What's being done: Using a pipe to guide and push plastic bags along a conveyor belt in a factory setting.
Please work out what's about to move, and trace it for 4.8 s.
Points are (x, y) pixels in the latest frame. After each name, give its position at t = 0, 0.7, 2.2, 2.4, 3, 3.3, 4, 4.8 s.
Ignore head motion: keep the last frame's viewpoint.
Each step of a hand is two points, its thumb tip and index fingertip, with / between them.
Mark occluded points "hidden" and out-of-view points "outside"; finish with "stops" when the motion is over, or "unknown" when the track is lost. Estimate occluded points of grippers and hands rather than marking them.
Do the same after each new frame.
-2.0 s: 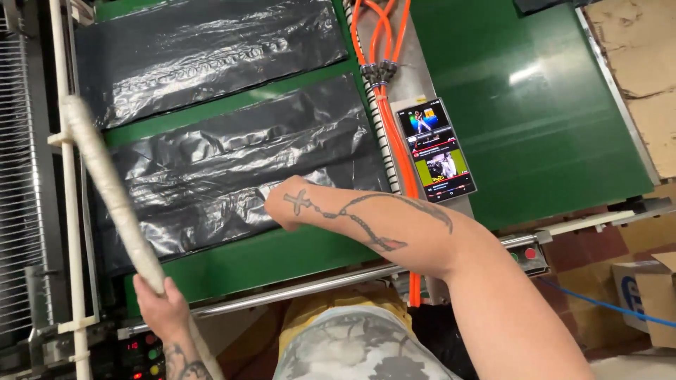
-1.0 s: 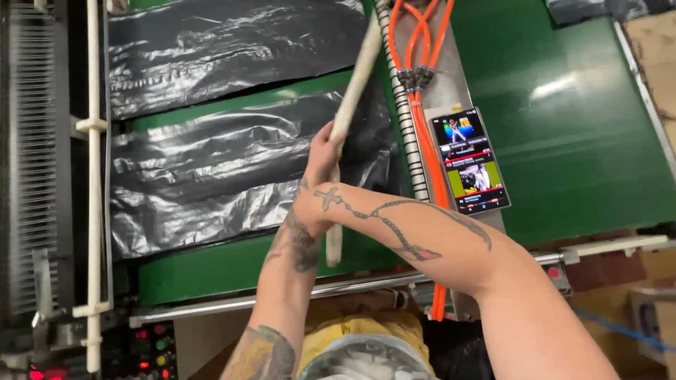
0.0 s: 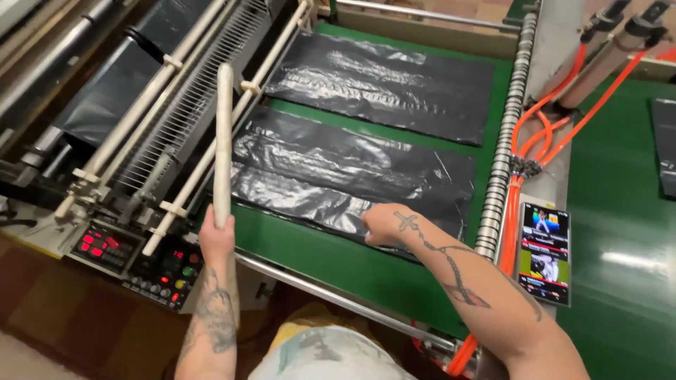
long white wrapped pipe: (222, 206) (422, 174) (381, 165) (426, 187) (233, 208) (224, 210) (425, 186) (243, 209)
left hand: (232, 216)/(211, 204) (431, 178)/(422, 164) (370, 159)/(359, 151) (424, 183)/(418, 177) (239, 228)/(223, 211) (233, 228)/(214, 213) (430, 188)/(418, 177) (252, 230)/(232, 214)
right hand: (369, 240)/(373, 231) (377, 240)/(381, 238) (373, 224)/(378, 220) (374, 240)/(376, 234) (373, 236)/(375, 232) (370, 238)/(370, 231) (347, 227)/(350, 216) (359, 239)/(365, 224)

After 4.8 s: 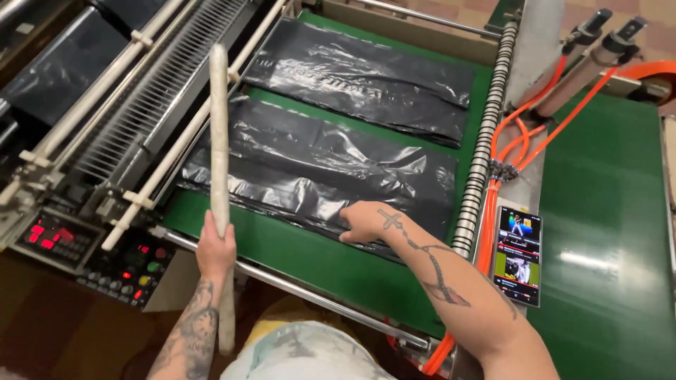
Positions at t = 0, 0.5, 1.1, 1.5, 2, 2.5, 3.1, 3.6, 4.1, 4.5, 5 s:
long white wrapped pipe: (221, 206) (228, 159) (412, 197) (250, 196) (211, 206) (228, 186) (221, 221) (221, 211) (179, 168) (251, 130) (386, 196)
left hand: (230, 227)/(209, 210) (239, 165)/(219, 152) (412, 197)/(410, 191) (257, 209)/(245, 191) (216, 225)/(199, 211) (228, 209)/(215, 188) (225, 235)/(212, 219) (227, 231)/(215, 217) (181, 190)/(177, 175) (256, 142)/(248, 133) (390, 192)/(391, 186)
right hand: (342, 240)/(348, 225) (327, 233)/(323, 219) (340, 250)/(345, 239) (346, 249)/(355, 239) (343, 244)/(350, 232) (344, 235)/(351, 227) (350, 239)/(353, 222) (352, 239)/(363, 232) (285, 370)/(292, 361) outside (454, 316)/(494, 289)

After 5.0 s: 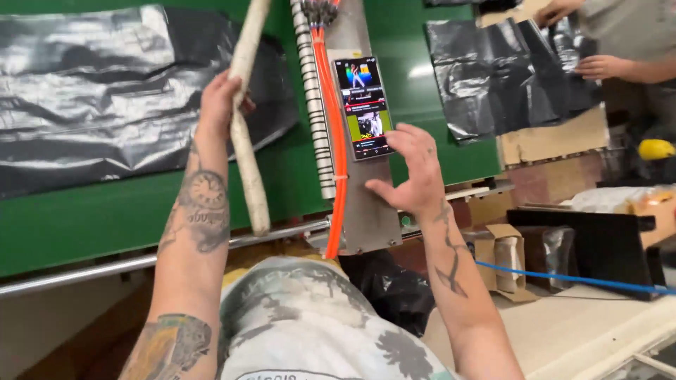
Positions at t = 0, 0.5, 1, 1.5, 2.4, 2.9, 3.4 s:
long white wrapped pipe: (238, 84) (125, 202) (124, 214) (24, 233) (190, 108) (76, 231) (45, 235)
left hand: (240, 78)/(236, 69) (146, 226)/(111, 210) (144, 227)/(109, 214) (21, 216)/outside (189, 103)/(182, 85) (90, 235)/(56, 215) (98, 141)/(74, 126)
right hand: (361, 185)/(386, 140) (386, 163)/(394, 100) (423, 77)/(390, 34) (417, 206)/(409, 160) (358, 172)/(372, 128) (366, 162)/(389, 97) (369, 169)/(387, 103)

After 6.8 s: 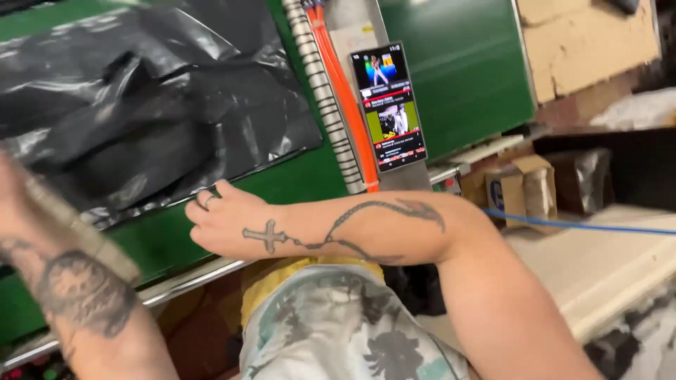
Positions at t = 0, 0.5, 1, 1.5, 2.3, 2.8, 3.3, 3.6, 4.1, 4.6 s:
long white wrapped pipe: hidden (242, 62) (67, 279) outside (139, 121) (23, 297) outside (219, 47) (88, 210) outside
right hand: (210, 236)/(203, 221) (243, 216)/(237, 220) (235, 238)/(228, 221) (235, 243)/(218, 219) (228, 224)/(238, 237) (237, 246)/(234, 227) (229, 236)/(230, 227) (239, 231)/(249, 234) (238, 232)/(237, 213) (220, 247)/(190, 205)

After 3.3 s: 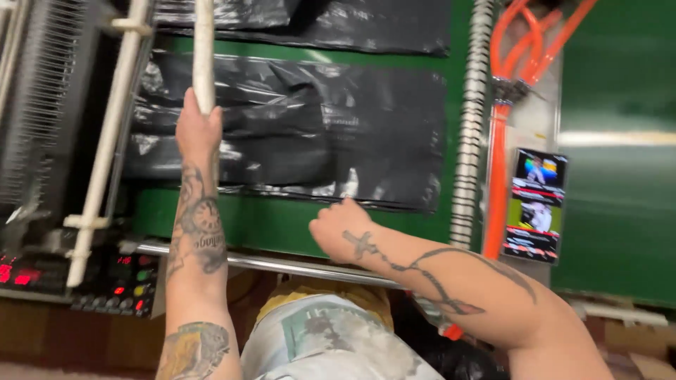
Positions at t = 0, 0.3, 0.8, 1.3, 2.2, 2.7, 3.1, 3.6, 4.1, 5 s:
long white wrapped pipe: (204, 100) (389, 110) (250, 173) (173, 184) (384, 118) (188, 197) (145, 175) (363, 103) (277, 143) (182, 115)
left hand: (221, 112)/(196, 91) (396, 114)/(384, 98) (257, 194)/(242, 169) (193, 206)/(163, 194) (395, 115)/(388, 101) (205, 218)/(177, 199) (168, 191)/(133, 176) (371, 116)/(355, 94) (286, 159)/(270, 133) (200, 131)/(178, 111)
right hand: (326, 243)/(330, 236) (333, 243)/(339, 250) (333, 244)/(341, 229) (320, 244)/(317, 202) (346, 215)/(355, 218) (337, 233)/(340, 217) (328, 239)/(333, 223) (344, 227)/(349, 214) (331, 227)/(337, 233) (309, 245)/(299, 210)

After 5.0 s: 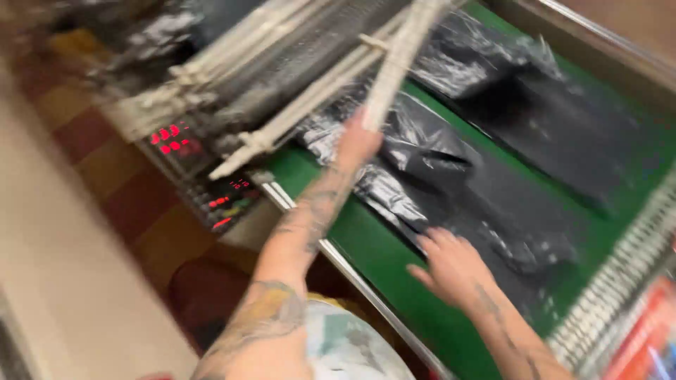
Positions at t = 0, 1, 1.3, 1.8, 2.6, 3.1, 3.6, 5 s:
long white wrapped pipe: (373, 116) (342, 196) (324, 202) (338, 197) (181, 183) (314, 192) (321, 183) (308, 189)
left hand: (378, 134)/(370, 112) (342, 214)/(336, 188) (331, 216)/(317, 193) (340, 215)/(329, 188) (222, 187)/(151, 180) (322, 204)/(300, 180) (329, 197)/(313, 173) (311, 209)/(297, 185)
right hand: (413, 270)/(420, 237) (430, 289)/(432, 278) (431, 292)/(437, 277) (422, 284)/(431, 272) (433, 293)/(436, 275) (429, 290)/(429, 276) (426, 292)/(430, 278) (427, 305)/(428, 288)

